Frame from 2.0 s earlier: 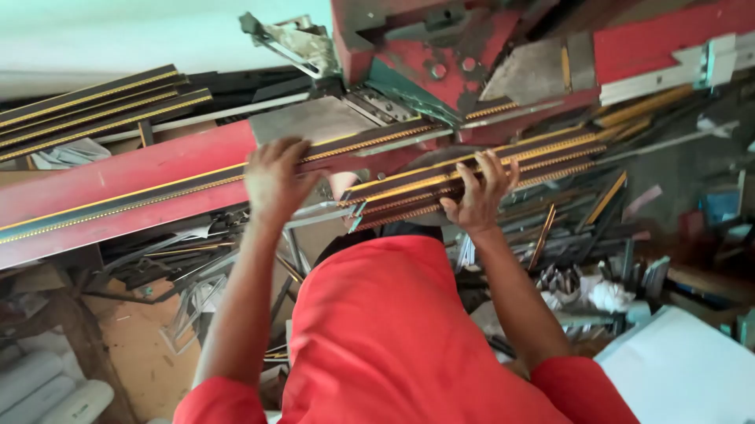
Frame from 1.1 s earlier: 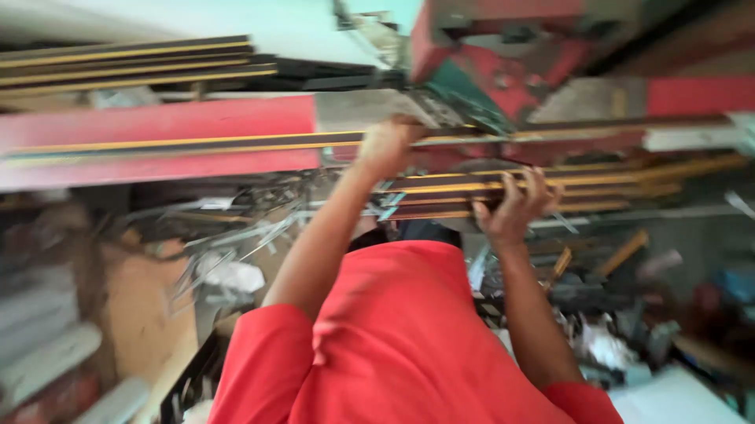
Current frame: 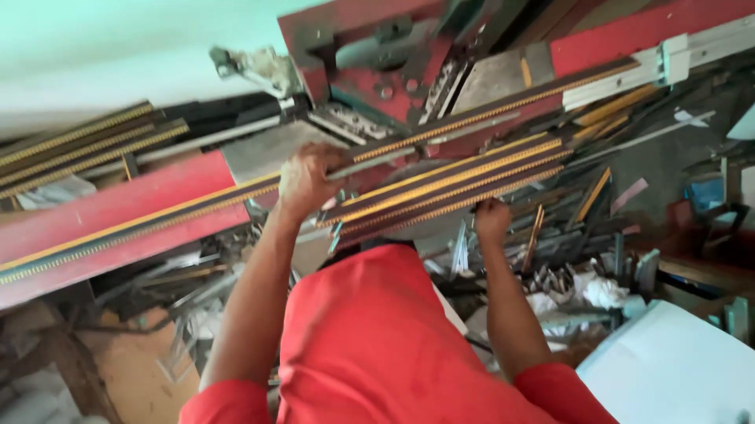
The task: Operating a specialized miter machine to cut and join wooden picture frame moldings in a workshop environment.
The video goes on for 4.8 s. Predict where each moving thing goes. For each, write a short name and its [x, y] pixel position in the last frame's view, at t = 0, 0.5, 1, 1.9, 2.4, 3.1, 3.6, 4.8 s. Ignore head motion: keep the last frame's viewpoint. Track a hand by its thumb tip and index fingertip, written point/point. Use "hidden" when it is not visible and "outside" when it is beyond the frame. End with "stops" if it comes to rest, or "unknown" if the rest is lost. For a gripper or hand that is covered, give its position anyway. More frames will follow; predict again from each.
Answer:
bundle of cut black-and-gold moldings: [448, 184] [448, 184] [448, 184] [448, 184] [465, 184] [455, 189] [454, 192] [453, 195]
black-and-gold molding strip: [319, 168] [312, 174] [233, 199] [187, 216] [196, 203] [335, 161] [399, 146] [424, 140]
short mitered black-and-gold molding: hidden hidden [527, 116] [557, 103] [455, 168] [447, 179] [449, 183] hidden
lever with red ball knob: [492, 216] [497, 210] [504, 205] hidden hidden hidden hidden hidden
red triangular miter blade head: [398, 88] [398, 98] [405, 111] [420, 97] stops
left hand: [345, 178]/[346, 164] [346, 178]/[348, 164] [346, 182]/[348, 171] [358, 177]/[356, 159] [317, 190]/[299, 159] [315, 195]/[299, 170] [324, 194]/[314, 175] [355, 186]/[350, 173]
right hand: [486, 194]/[478, 205] [484, 189]/[493, 186] [495, 173]/[500, 168] [583, 81]/[569, 97] [410, 175]/[421, 168] [419, 217]/[436, 180] [422, 216]/[442, 181] [485, 210]/[479, 215]

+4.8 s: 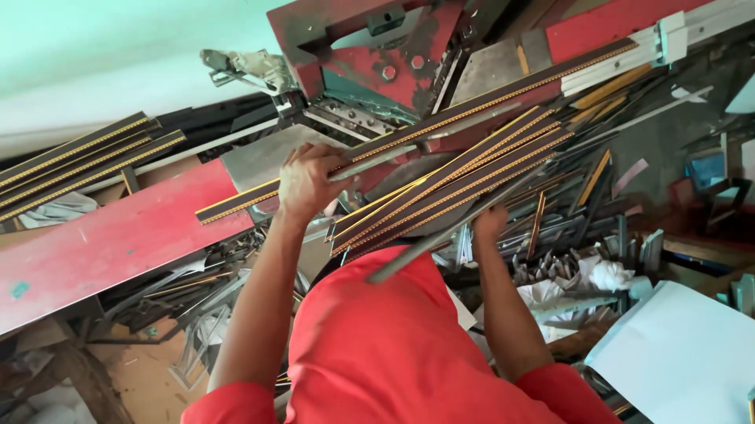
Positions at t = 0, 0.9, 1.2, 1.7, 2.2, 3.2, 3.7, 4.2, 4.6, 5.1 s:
bundle of cut black-and-gold moldings: [448, 180] [448, 180] [448, 180] [448, 180] [448, 180] [448, 180] [452, 173] [460, 181] [439, 212] [479, 182]
black-and-gold molding strip: [419, 128] [422, 131] [422, 124] [419, 128] [309, 178] [298, 169] stops
short mitered black-and-gold molding: [460, 224] [455, 229] [456, 225] [452, 231] [471, 230] [527, 207] [635, 34] [545, 35] [679, 35] hidden
short mitered black-and-gold molding: hidden hidden hidden hidden [535, 84] [535, 84] [535, 84] [530, 69] outside hidden
left hand: [351, 179]/[346, 165] [349, 176]/[348, 163] [348, 177]/[348, 163] [351, 179]/[349, 164] [348, 175]/[348, 165] [358, 198]/[326, 161] [416, 217]/[423, 168] [421, 214]/[424, 181] [420, 293]/[400, 259] [438, 277]/[419, 247]
right hand: [485, 196]/[480, 202] [494, 184]/[487, 192] [489, 184]/[483, 187] [497, 182]/[492, 188] [517, 160]/[511, 151] [520, 211]/[510, 210] [602, 106]/[608, 107] [572, 74]/[560, 48] [649, 30]/outside [482, 204]/[495, 204]

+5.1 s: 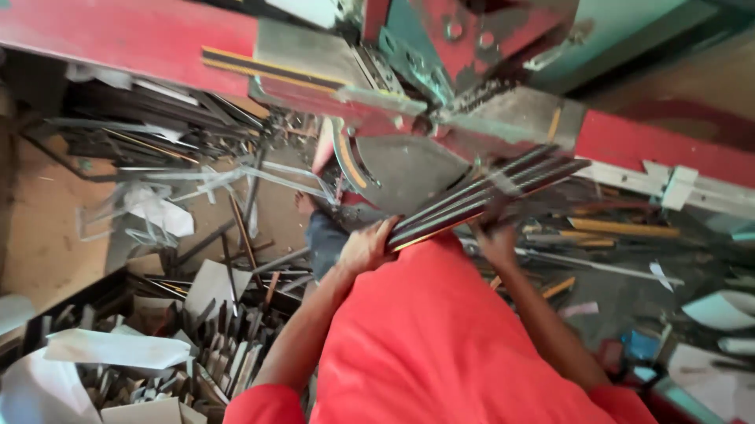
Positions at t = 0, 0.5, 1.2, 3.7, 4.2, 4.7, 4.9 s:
bundle of cut black-and-gold moldings: [478, 203] [567, 197] [635, 241] outside outside outside outside
left hand: [396, 252]/[398, 214] [461, 270]/[461, 210] [510, 292]/[520, 228] outside outside outside outside
right hand: [471, 219]/[481, 226] [476, 247]/[473, 231] [531, 256]/[541, 236] unknown

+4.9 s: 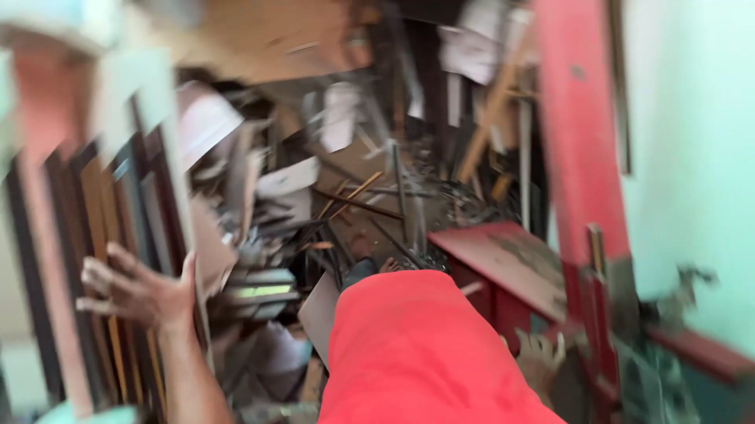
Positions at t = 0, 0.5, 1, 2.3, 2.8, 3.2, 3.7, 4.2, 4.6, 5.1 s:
black-and-gold molding strip: [598, 265] [598, 265] [598, 265] [598, 265] [598, 265] [598, 265] [598, 265] [598, 265] [575, 321] [540, 230]
long black-and-gold molding strip: hidden hidden hidden outside outside [545, 23] [594, 37] [693, 112] [666, 100] [666, 100]
long black-and-gold molding strip: hidden hidden hidden outside outside [565, 21] [614, 51] [714, 134] [683, 176] [683, 176]
left hand: [195, 259]/[110, 254] [340, 233]/[330, 201] [349, 240]/[346, 215] [609, 57]/[584, 82] [604, 70]/[576, 72] [568, 103]/[567, 106] [626, 148]/[608, 145] [601, 307]/[631, 298] [573, 275]/[592, 272] [493, 227]/[505, 221]

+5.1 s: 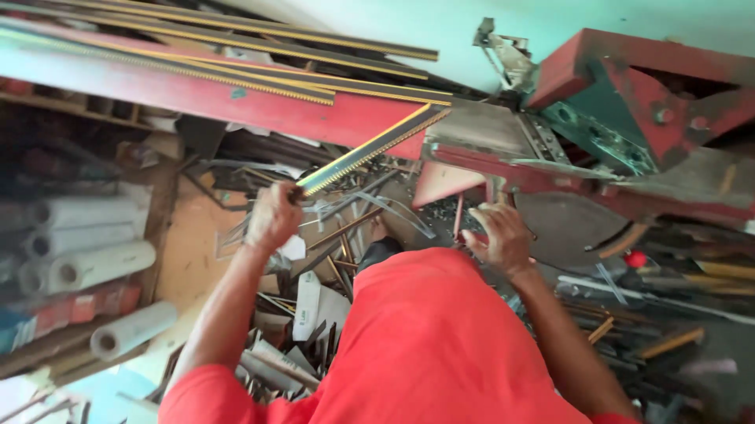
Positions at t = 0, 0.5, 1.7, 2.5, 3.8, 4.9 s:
long black-and-gold molding strip: [165, 67] [165, 67] [165, 67] [288, 120] [508, 138] [489, 125]
long black-and-gold molding strip: [230, 67] [230, 67] [288, 73] [440, 85] stops
lever with red ball knob: [636, 259] [636, 259] [636, 259] [636, 259] [666, 268] [672, 265]
red triangular miter blade head: [682, 120] [682, 120] [682, 120] [682, 120] [682, 120] [715, 168]
left hand: [301, 200]/[301, 188] [213, 144]/[154, 118] [417, 105]/[418, 86] [424, 133]/[435, 102] [571, 181]/[576, 171] [568, 168]/[575, 155]
right hand: [463, 232]/[471, 208] [500, 221]/[497, 208] [591, 384]/[613, 384] [568, 395]/[582, 389] [686, 248]/[690, 270] [700, 245]/[688, 264]

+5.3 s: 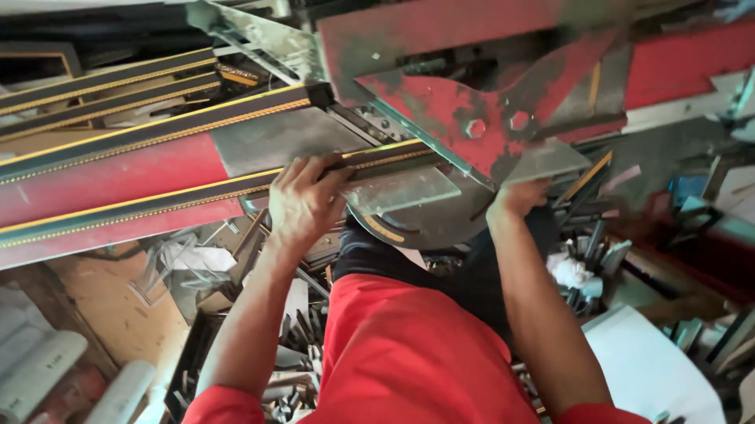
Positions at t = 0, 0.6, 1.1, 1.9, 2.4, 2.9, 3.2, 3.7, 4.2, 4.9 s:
long black-and-gold molding strip: [212, 193] [207, 197] [194, 203] [297, 176] [340, 165] [341, 178] [345, 174] [343, 171] [349, 171] [349, 167]
lever with red ball knob: [525, 191] [523, 194] [528, 185] [532, 195] [538, 195] [522, 202] [502, 217] [516, 217] [529, 214] [546, 192]
red triangular miter blade head: [495, 125] [469, 122] [451, 110] [462, 112] [462, 112] [462, 112] [461, 86] [472, 106] [485, 122] [493, 127]
left hand: [342, 191]/[348, 170] [342, 192]/[348, 173] [342, 192]/[343, 176] [321, 206]/[315, 186] [340, 202]/[330, 185] [378, 195]/[373, 180] [383, 196]/[372, 179] [379, 192]/[372, 179] [380, 189]/[375, 176] [383, 188]/[378, 175]
right hand: [524, 149]/[546, 158] [527, 162]/[542, 166] [540, 160]/[539, 161] [528, 166]/[544, 171] [530, 161]/[549, 171] [510, 163]/[513, 172] [493, 188]/[492, 199] [504, 183]/[501, 200] [515, 175]/[511, 195] [536, 156]/[529, 166]

